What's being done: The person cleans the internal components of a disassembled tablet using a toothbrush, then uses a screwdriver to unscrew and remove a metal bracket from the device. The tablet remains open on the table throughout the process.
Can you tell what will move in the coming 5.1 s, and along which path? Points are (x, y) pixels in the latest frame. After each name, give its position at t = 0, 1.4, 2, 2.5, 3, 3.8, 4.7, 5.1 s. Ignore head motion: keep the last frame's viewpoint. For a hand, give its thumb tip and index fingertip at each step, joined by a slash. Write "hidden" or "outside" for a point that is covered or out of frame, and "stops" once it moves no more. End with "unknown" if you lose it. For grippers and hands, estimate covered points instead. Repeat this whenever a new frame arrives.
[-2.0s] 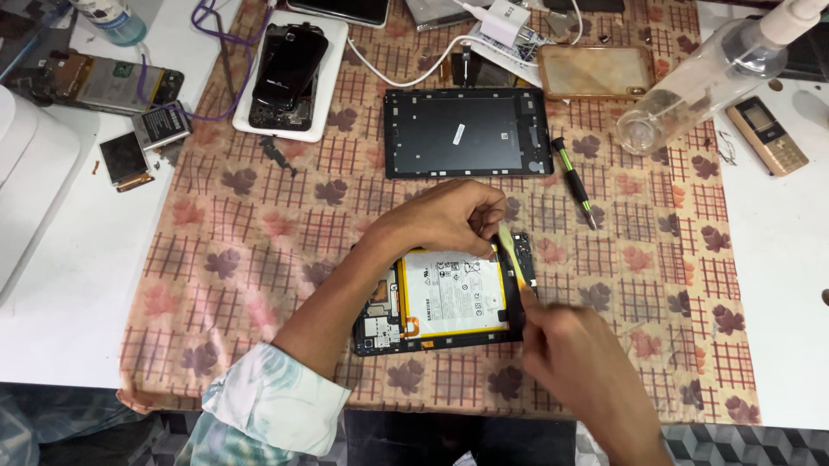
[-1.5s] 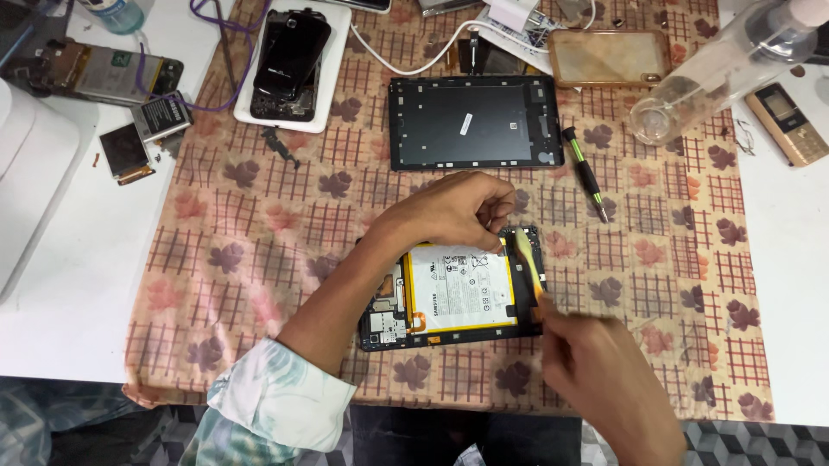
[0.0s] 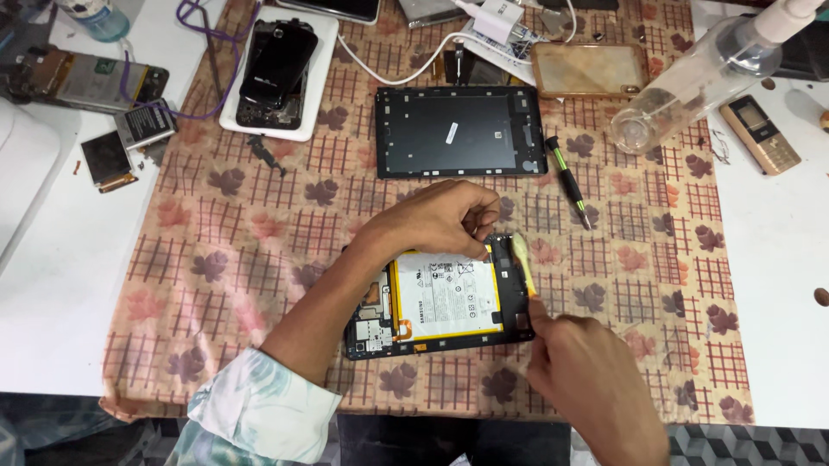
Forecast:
yellow toothbrush: (530, 282) (544, 311) (552, 352) (547, 333) (535, 319) (520, 364) (543, 365) (557, 360)
left hand: (482, 262)/(469, 234) (484, 264)/(473, 234) (481, 266)/(471, 238) (483, 266)/(472, 234) (484, 255)/(476, 233) (481, 260)/(473, 234) (466, 261)/(469, 245) (500, 346)/(496, 277)
right hand: (544, 345)/(540, 320) (557, 364)/(548, 336) (563, 409)/(559, 374) (556, 392)/(542, 340) (547, 397)/(543, 348) (537, 431)/(518, 382) (587, 402)/(570, 380) (597, 391)/(573, 370)

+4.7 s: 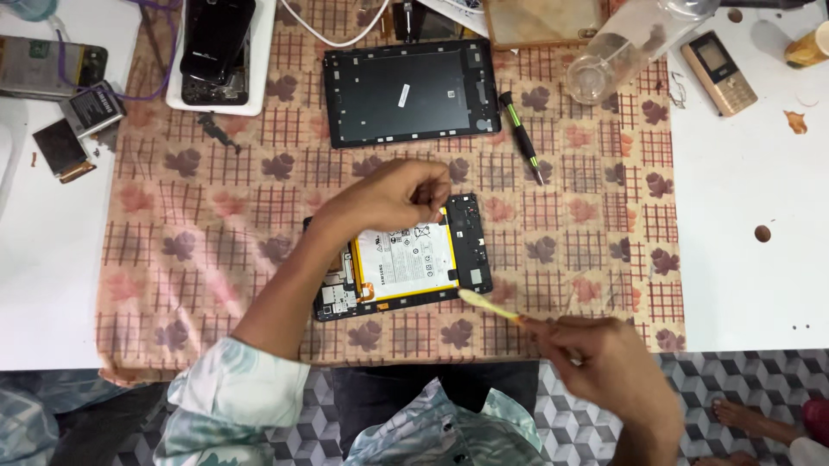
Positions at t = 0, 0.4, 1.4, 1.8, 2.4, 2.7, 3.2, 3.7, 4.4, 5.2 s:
yellow toothbrush: (506, 313) (520, 308) (521, 313) (532, 310) (525, 313) (524, 270) (491, 258) (496, 329) (496, 327) (502, 267)
opened tablet with exposed battery: (399, 259) (399, 259) (399, 259) (399, 259) (399, 259) (399, 259) (399, 259) (399, 259) (399, 259) (419, 258)
left hand: (434, 222)/(435, 207) (462, 300)/(458, 238) (464, 313)/(462, 252) (466, 309)/(462, 253) (417, 267)/(417, 253) (394, 259)/(388, 254) (399, 266)/(385, 256) (426, 272)/(426, 262) (442, 288)/(436, 240) (315, 287)/(321, 225)
right hand: (544, 344)/(529, 326) (554, 334)/(534, 317) (566, 339)/(541, 322) (570, 340)/(556, 325) (557, 343)/(547, 326) (560, 311)/(548, 290) (512, 312)/(506, 280) (521, 390)/(507, 351) (530, 368)/(513, 347) (504, 324)/(498, 299)

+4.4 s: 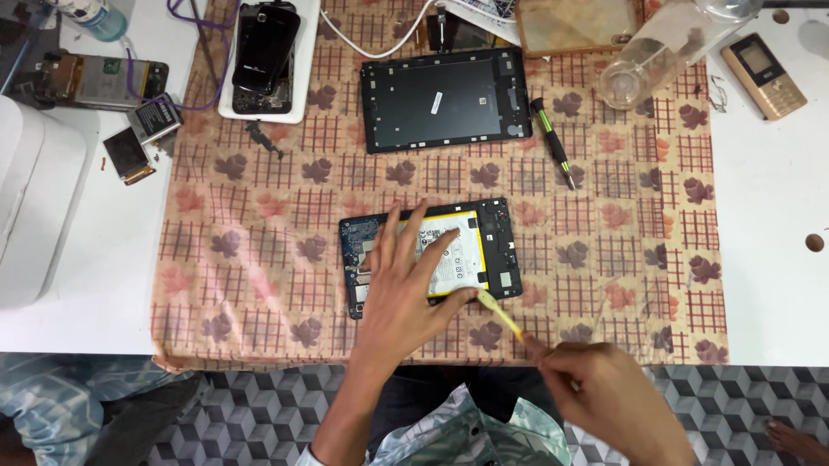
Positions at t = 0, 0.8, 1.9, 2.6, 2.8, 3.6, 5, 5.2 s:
yellow toothbrush: (512, 326) (517, 266) (498, 230) (512, 295) (505, 245) (515, 229) (533, 260) (526, 238)
left hand: (457, 287)/(450, 239) (333, 285)/(338, 227) (386, 294)/(368, 238) (472, 283)/(446, 216) (472, 284)/(448, 219) (487, 389)/(507, 337) (482, 273)/(467, 217) (484, 292)/(492, 255)
right hand: (547, 367)/(530, 346) (519, 323)/(513, 298) (505, 292)/(489, 260) (528, 349)/(519, 300) (517, 303)/(514, 266) (532, 276)/(522, 248) (545, 314)/(536, 276) (534, 301)/(531, 278)

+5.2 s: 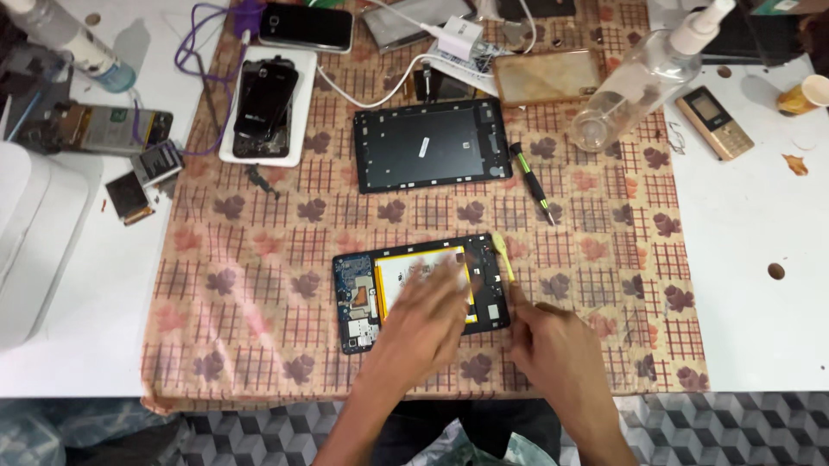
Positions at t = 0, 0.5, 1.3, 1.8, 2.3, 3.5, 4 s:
yellow toothbrush: (508, 272) (505, 291) (503, 340) (494, 332) (475, 277) (504, 311) (510, 323)
left hand: (470, 321)/(476, 285) (456, 445)/(460, 439) (451, 314)/(460, 311) (456, 298)/(444, 253) stops
right hand: (518, 331)/(514, 309) (518, 339)/(510, 304) (524, 403)/(508, 362) (523, 387)/(504, 344) (478, 350)/(480, 297) (518, 363)/(506, 315) (521, 369)/(509, 334)

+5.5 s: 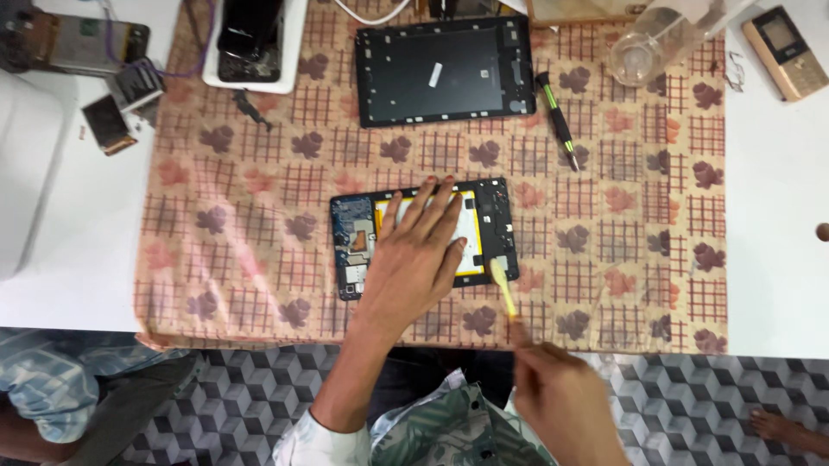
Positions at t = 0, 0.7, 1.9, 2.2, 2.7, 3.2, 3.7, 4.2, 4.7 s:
yellow toothbrush: (509, 306) (599, 273) (504, 232) (472, 218) (455, 214) (449, 197) (456, 202) (475, 215) (473, 207)
opened tablet with exposed battery: (424, 238) (428, 249) (448, 279) (446, 275) (436, 272) (424, 274) (435, 276) stops
left hand: (461, 243)/(457, 200) (456, 302)/(439, 204) (468, 266)/(407, 195) (458, 245)/(390, 185) (380, 223)/(371, 205) (371, 257)/(327, 193) (421, 243)/(379, 190) (446, 249)/(414, 195) (449, 254)/(420, 201)
right hand: (525, 375)/(517, 331) (597, 324)/(607, 291) (538, 256)/(526, 234) (511, 250)/(488, 227) (491, 257)/(461, 223) (461, 259)/(444, 218) (471, 277)/(453, 237) (503, 259)/(480, 219) (500, 259)/(478, 213)

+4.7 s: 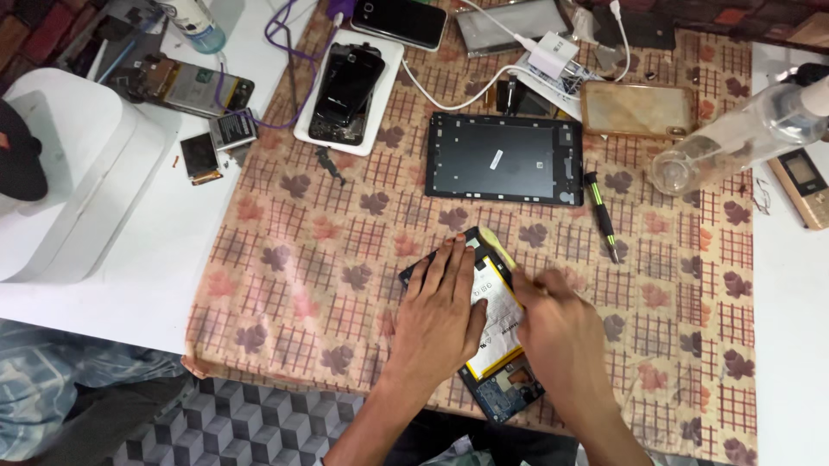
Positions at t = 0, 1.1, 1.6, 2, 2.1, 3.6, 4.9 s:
yellow toothbrush: (510, 264) (499, 250) (509, 253) (513, 263) (507, 262) (451, 263) (454, 312)
opened tablet with exposed battery: (479, 324) (477, 322) (478, 314) (477, 313) (476, 318) (455, 337) (484, 295)
left hand: (483, 303)/(465, 251) (484, 299)/(475, 266) (481, 300)/(476, 282) (481, 307)/(485, 288) (479, 300)/(467, 267) (341, 319)/(384, 298) (445, 340)/(363, 261)
right hand: (530, 316)/(515, 271) (517, 305)/(503, 260) (544, 310)/(521, 273) (543, 324)/(525, 283) (536, 320)/(517, 278) (473, 331)/(458, 285) (483, 326)/(461, 309)

